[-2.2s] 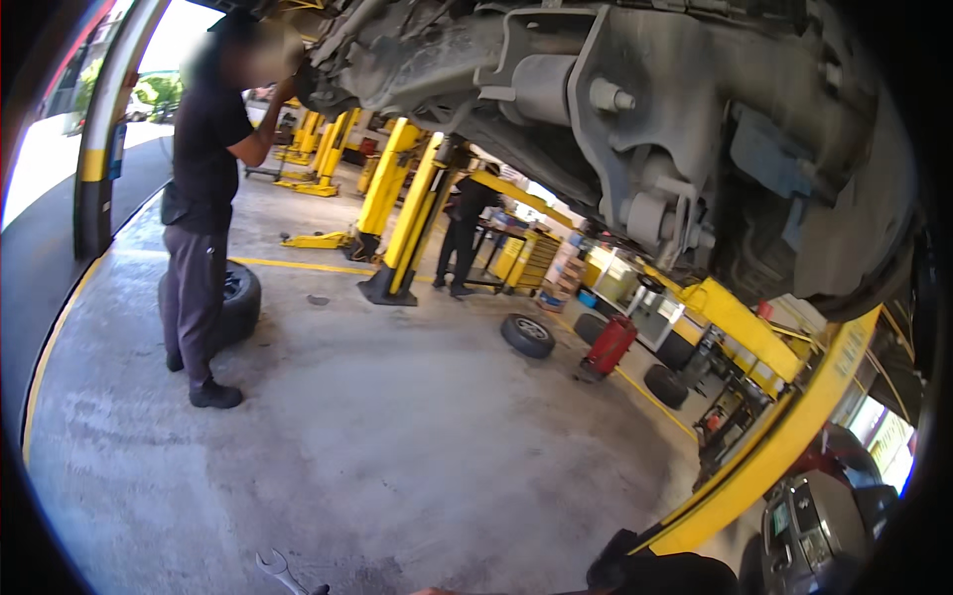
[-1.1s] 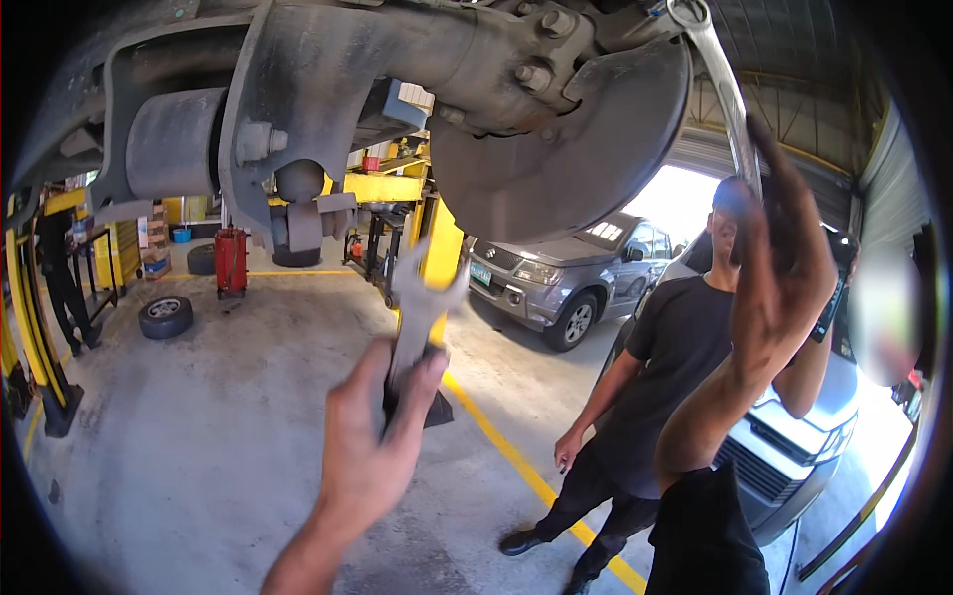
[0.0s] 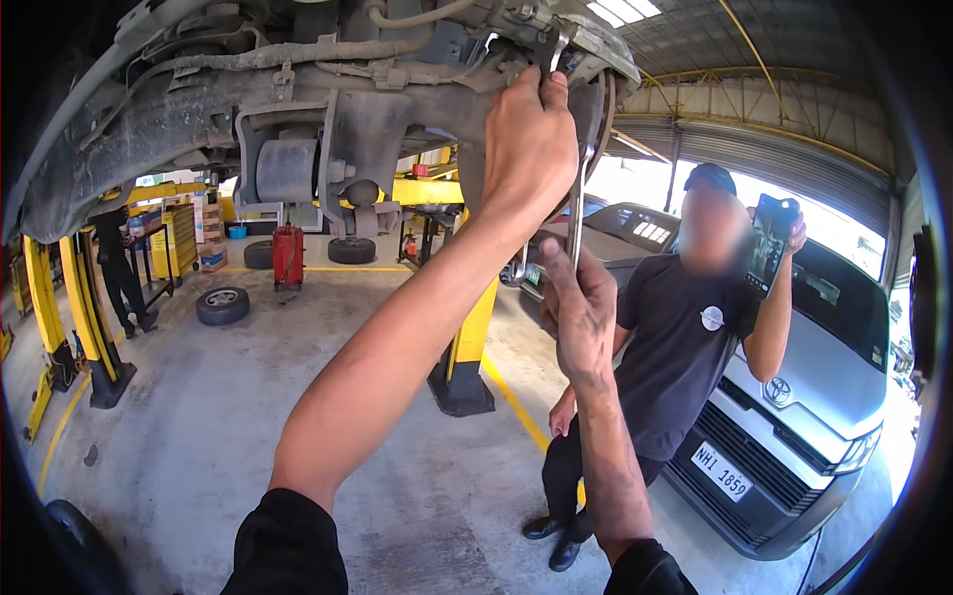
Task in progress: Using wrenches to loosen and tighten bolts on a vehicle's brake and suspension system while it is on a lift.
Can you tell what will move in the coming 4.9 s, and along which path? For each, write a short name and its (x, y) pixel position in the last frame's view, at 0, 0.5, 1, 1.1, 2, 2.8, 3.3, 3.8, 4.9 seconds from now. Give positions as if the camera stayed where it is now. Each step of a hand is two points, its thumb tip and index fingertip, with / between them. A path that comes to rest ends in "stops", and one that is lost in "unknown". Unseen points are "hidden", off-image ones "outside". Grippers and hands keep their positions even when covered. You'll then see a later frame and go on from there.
large silver combination wrench: (551, 62) (562, 38) (561, 38) (559, 36) (584, 164) (583, 177) (542, 133) (567, 165) (548, 145)
smaller silver combination wrench: (578, 208) (524, 172) (506, 159) (499, 153) (674, 226) outside (524, 67) (638, 7) (530, 138)
left hand: (556, 75)/(555, 97) (567, 49)/(545, 50) (574, 55)/(529, 40) (571, 54)/(531, 38) (576, 24)/(581, 38) (529, 17)/(576, 33) (518, 6)/(567, 38) (492, 11)/(551, 30) (506, 16)/(554, 41)
right hand: (546, 242)/(533, 267) (475, 186)/(466, 173) (465, 174)/(457, 160) (463, 164)/(454, 150) (598, 220)/(597, 202) outside (472, 182)/(530, 88) (688, 39)/(650, 15) (505, 205)/(485, 170)

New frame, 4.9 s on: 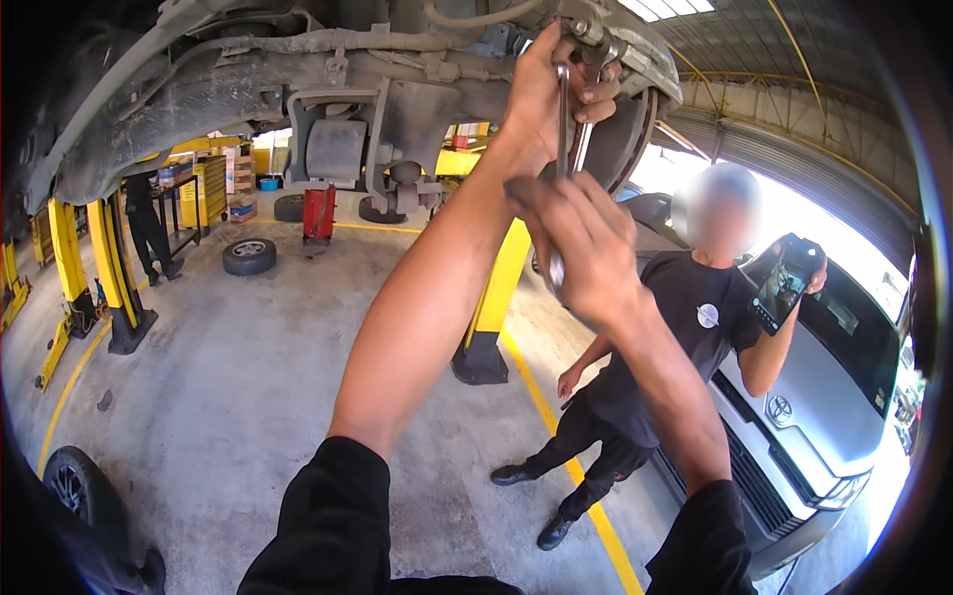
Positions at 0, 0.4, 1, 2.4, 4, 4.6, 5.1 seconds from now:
large silver combination wrench: (582, 146) (575, 168) (530, 213) (591, 165) (499, 162) (522, 156) (519, 146)
smaller silver combination wrench: (563, 149) (570, 15) (561, 90) (587, 12) hidden (663, 77) outside
left hand: (552, 15)/(597, 46) (549, 13)/(596, 37) (542, 6)/(582, 27) (557, 16)/(599, 42) (487, 9)/(513, 33) (496, 10)/(554, 30) outside/(557, 32)
right hand: (534, 207)/(519, 176) outside (549, 133)/(541, 107) outside (694, 248)/(685, 243) (621, 40)/(615, 24) outside

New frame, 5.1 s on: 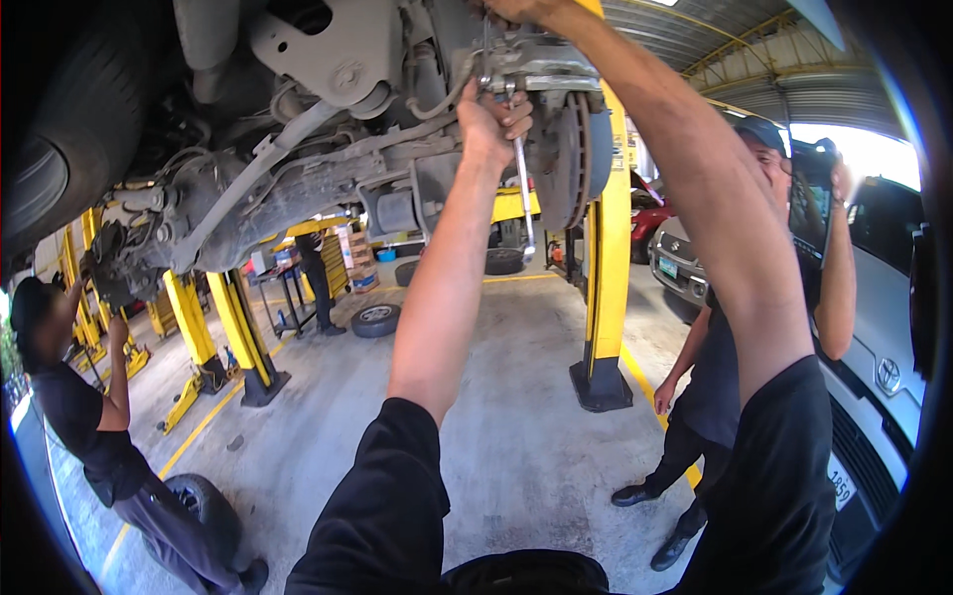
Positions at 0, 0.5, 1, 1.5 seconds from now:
large silver combination wrench: (523, 176) (530, 175) (488, 178) (520, 152)
smaller silver combination wrench: (487, 37) (475, 47) (482, 84) (492, 142)
right hand: outside/(476, 0) (416, 4)/(433, 4) (425, 45)/(433, 41) (497, 203)/(469, 189)

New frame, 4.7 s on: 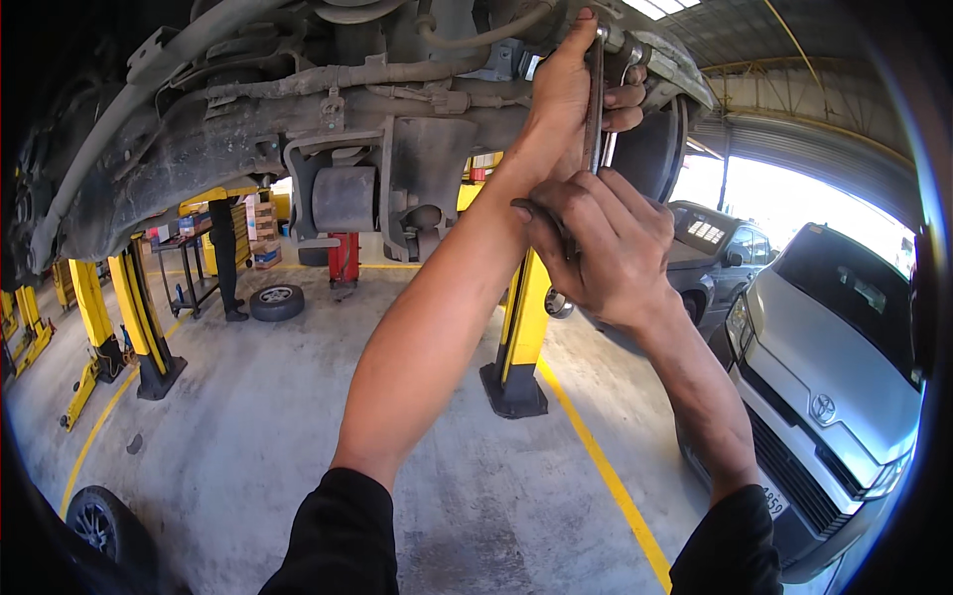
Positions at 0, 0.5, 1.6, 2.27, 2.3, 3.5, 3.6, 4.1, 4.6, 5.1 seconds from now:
large silver combination wrench: (608, 149) (605, 155) (609, 165) (583, 190) (581, 199) (593, 180) (588, 180) (583, 184) (569, 152) (576, 147)
smaller silver combination wrench: (593, 131) (592, 136) (593, 143) (564, 204) (569, 194) outside outside outside (561, 115) (555, 100)
left hand: (584, 18)/(623, 53) (573, 12)/(619, 51) outside/(645, 36) (574, 35)/(608, 63) (572, 31)/(611, 63) (560, 25)/(614, 60) (555, 26)/(606, 60) (565, 30)/(610, 58) (546, 29)/(586, 74) (548, 9)/(601, 57)
right hand: (525, 213)/(540, 206) (537, 239)/(544, 206) (791, 287)/(792, 258) (630, 160)/(591, 102) (609, 211)/(557, 153) outside outside unknown

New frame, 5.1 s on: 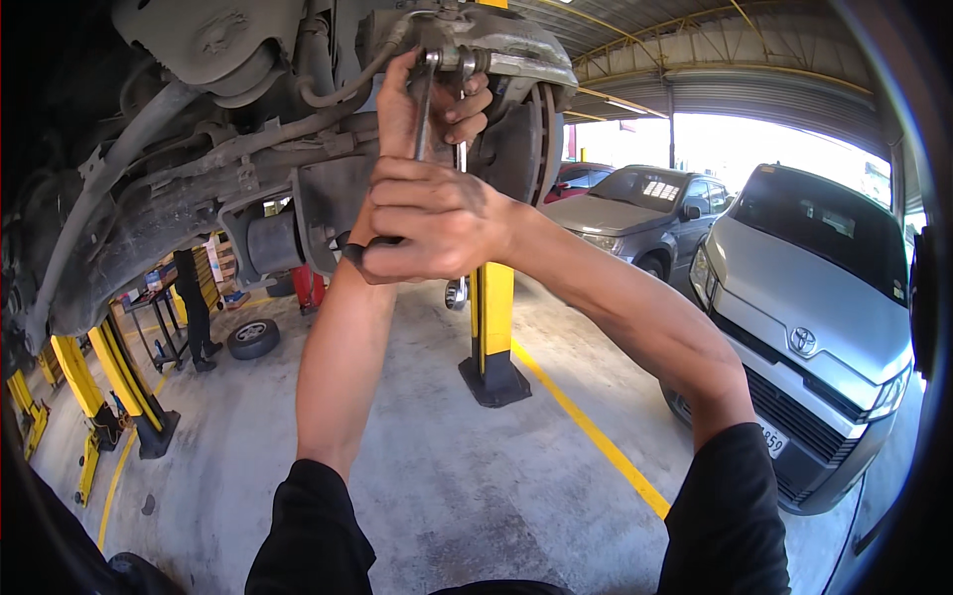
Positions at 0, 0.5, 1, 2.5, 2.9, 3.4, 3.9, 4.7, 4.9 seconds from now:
large silver combination wrench: (462, 156) (468, 281) (478, 189) (467, 188) (469, 188) (451, 292) (443, 238) (430, 145) (419, 136)
smaller silver combination wrench: (423, 126) (427, 84) (438, 27) (437, 29) (449, 30) (445, 151) (431, 148) (354, 88) (336, 62)
left hand: (413, 37)/(472, 66) (420, 39)/(482, 62) (418, 44)/(479, 63) (412, 44)/(472, 72) (417, 40)/(475, 66) (412, 63)/(452, 80) (448, 91)/(460, 73) (460, 60)/(417, 90) (423, 42)/(377, 82)
right hand: (370, 259)/(401, 248) (386, 213)/(398, 199) outside outside outside (341, 134)/(419, 147) (371, 133)/(403, 135) (442, 194)/(412, 191) (424, 191)/(391, 203)

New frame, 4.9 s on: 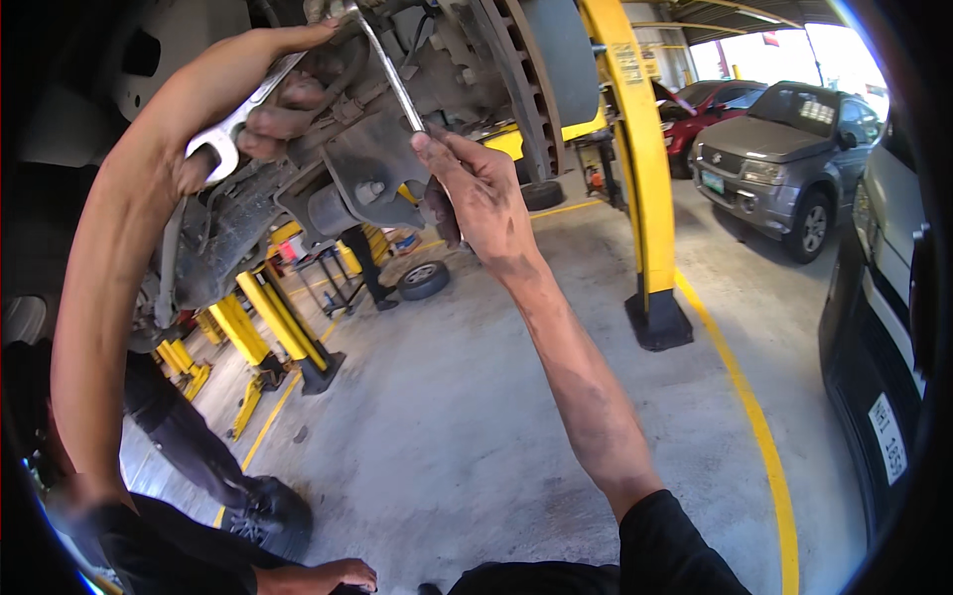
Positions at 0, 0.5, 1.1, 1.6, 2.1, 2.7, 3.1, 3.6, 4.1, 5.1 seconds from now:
large silver combination wrench: (399, 92) (376, 125) (359, 137) (361, 132) (339, 152) (354, 161) (354, 155) (339, 168) (347, 160) (347, 151)
smaller silver combination wrench: (261, 94) (272, 87) (280, 84) (283, 86) (282, 103) (285, 111) (285, 113) (279, 119) (284, 122) (293, 99)
left hand: (320, 32)/(312, 80) (282, 61)/(257, 116) (275, 78)/(251, 137) (279, 78)/(256, 148) (277, 101)/(270, 177) (274, 108)/(288, 178) (269, 116)/(272, 199) (262, 123)/(268, 209) (278, 125)/(271, 202) (287, 98)/(279, 176)
right hand: (416, 142)/(404, 159) (395, 170)/(374, 183) (405, 181)/(350, 177) (404, 178)/(387, 205) (379, 202)/(321, 199) (419, 210)/(340, 200) (418, 206)/(348, 185) (387, 218)/(330, 201) (395, 211)/(320, 219) (391, 198)/(368, 262)

